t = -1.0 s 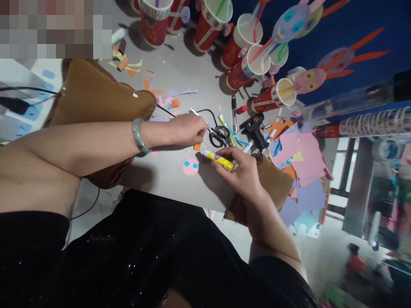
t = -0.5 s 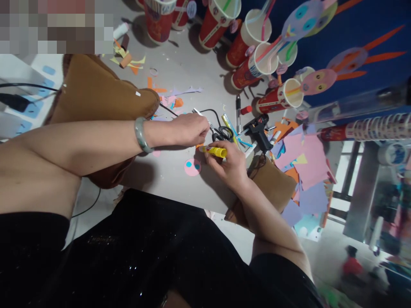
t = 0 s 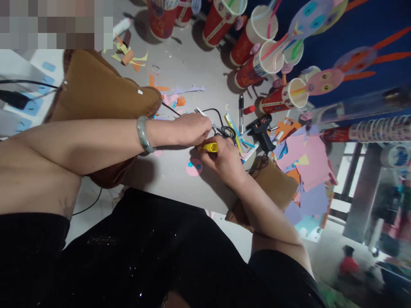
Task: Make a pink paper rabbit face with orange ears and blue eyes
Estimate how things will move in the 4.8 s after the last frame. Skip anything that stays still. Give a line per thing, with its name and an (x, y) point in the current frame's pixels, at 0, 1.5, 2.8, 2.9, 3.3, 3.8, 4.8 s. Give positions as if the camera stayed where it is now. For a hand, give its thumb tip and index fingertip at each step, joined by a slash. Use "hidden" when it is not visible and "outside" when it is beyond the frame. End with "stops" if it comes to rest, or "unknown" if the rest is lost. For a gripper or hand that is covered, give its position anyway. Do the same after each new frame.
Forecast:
yellow glue stick: (210, 148) (219, 152) (215, 153) (219, 156) (214, 151) (216, 151) (212, 153)
right hand: (202, 149)/(205, 149) (210, 154)/(213, 152) (207, 154)/(209, 154) (210, 155)/(213, 155) (205, 151)/(207, 149) (207, 151)/(209, 150) (202, 154)/(204, 151)

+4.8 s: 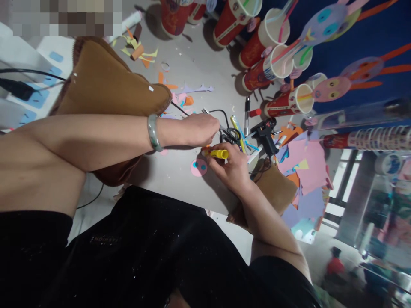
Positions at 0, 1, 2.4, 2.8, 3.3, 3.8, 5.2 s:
yellow glue stick: (218, 154) (221, 160) (218, 154) (217, 151) (221, 152) (226, 152) (281, 184)
right hand: (207, 154)/(209, 151) (210, 160)/(212, 158) (207, 154)/(210, 153) (209, 153)/(210, 151) (213, 153)/(216, 152) (215, 153)/(218, 152) (270, 191)/(269, 169)

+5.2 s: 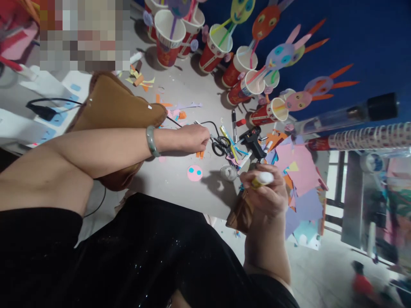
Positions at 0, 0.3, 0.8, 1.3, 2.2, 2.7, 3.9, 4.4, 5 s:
yellow glue stick: (262, 180) (260, 184) (273, 171) (257, 165) (263, 167) stops
pink paper face with blue eyes: (195, 174) (195, 174) (195, 174) (195, 174) (195, 174) (195, 174) hidden (213, 149) (220, 143)
orange paper ear: (198, 155) (198, 155) (198, 155) (198, 155) (207, 165) (220, 163) (229, 155) (232, 151) (257, 139)
orange paper ear: (202, 155) (202, 155) (202, 155) (202, 155) (211, 166) (223, 165) (233, 152) (236, 150) (260, 140)
left hand: (199, 146)/(200, 150) (201, 148)/(203, 152) (209, 146)/(208, 148) (210, 145)/(211, 146) (208, 156)/(208, 158) (220, 145)/(209, 155) (211, 149)/(217, 140) (224, 137)/(222, 139) (218, 140)/(219, 141)
right hand: (256, 188)/(255, 170) (251, 187)/(256, 179) (270, 168)/(278, 172) (256, 165)/(261, 165) (206, 161)/(207, 161) (213, 161)/(216, 165) (220, 153)/(221, 155) (217, 151)/(219, 155) (238, 140)/(236, 146)

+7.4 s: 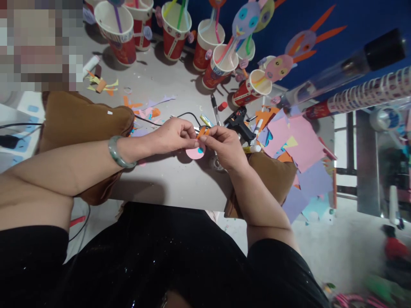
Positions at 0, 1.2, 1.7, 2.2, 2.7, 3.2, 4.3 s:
orange paper ear: (202, 133) (199, 127) (200, 126) (197, 127) (196, 124) stops
left hand: (197, 145)/(193, 143) (201, 139)/(192, 138) (202, 138)/(195, 137) (197, 136)/(193, 139) (198, 133)/(194, 135) (201, 135)/(194, 137) (201, 134)/(194, 136)
right hand: (197, 135)/(204, 140) (205, 125)/(209, 134) (201, 132)/(209, 132) stops

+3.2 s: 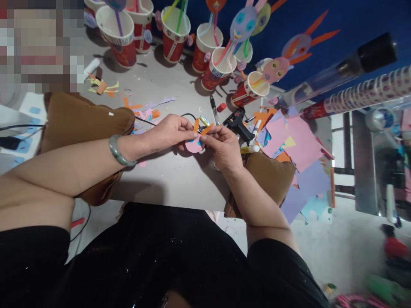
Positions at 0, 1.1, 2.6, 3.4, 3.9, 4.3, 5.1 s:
pink paper face with blue eyes: (195, 144) (194, 143) (207, 139) (208, 138) (201, 140) (198, 144) (195, 147)
orange paper ear: (196, 125) (195, 124) (197, 155) (198, 157) (198, 129) (197, 125) (194, 128)
orange paper ear: (207, 129) (208, 128) (213, 160) (212, 160) (215, 131) (211, 129) (206, 133)
left hand: (201, 136)/(194, 137) (201, 135)/(194, 137) (200, 146)/(196, 146) (201, 147)/(194, 148) (210, 141)/(195, 139) (206, 138)/(197, 135) (198, 138)/(193, 141)
right hand: (198, 135)/(208, 133) (199, 134)/(207, 132) (211, 149)/(208, 149) (208, 149)/(206, 149) (204, 138)/(211, 132) (200, 136)/(207, 139) (199, 136)/(206, 142)

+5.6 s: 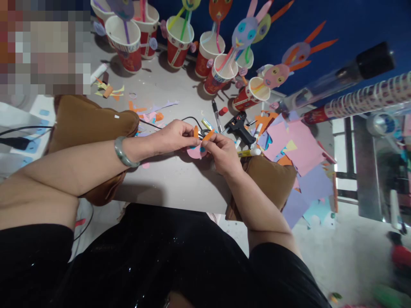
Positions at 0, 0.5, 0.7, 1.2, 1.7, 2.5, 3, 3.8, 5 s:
pink paper face with blue eyes: (196, 150) (195, 151) (191, 160) (189, 168) stops
orange paper ear: (196, 132) (194, 134) (187, 146) (185, 154) stops
orange paper ear: (209, 136) (207, 138) (198, 146) (195, 154) stops
left hand: (200, 142)/(196, 144) (200, 144)/(195, 145) (200, 123)/(196, 126) (194, 119)/(194, 118) (193, 121)/(193, 119) (198, 139)/(183, 147) (199, 131)/(192, 133) (198, 137)/(196, 140) (201, 140)/(199, 140)
right hand: (200, 141)/(205, 146) (198, 142)/(205, 147) (191, 153)/(200, 153) (194, 162)/(194, 136) (197, 180)/(193, 174) (205, 110)/(203, 110) (201, 118)/(202, 120) (197, 135)/(203, 137) (199, 139)/(204, 141)

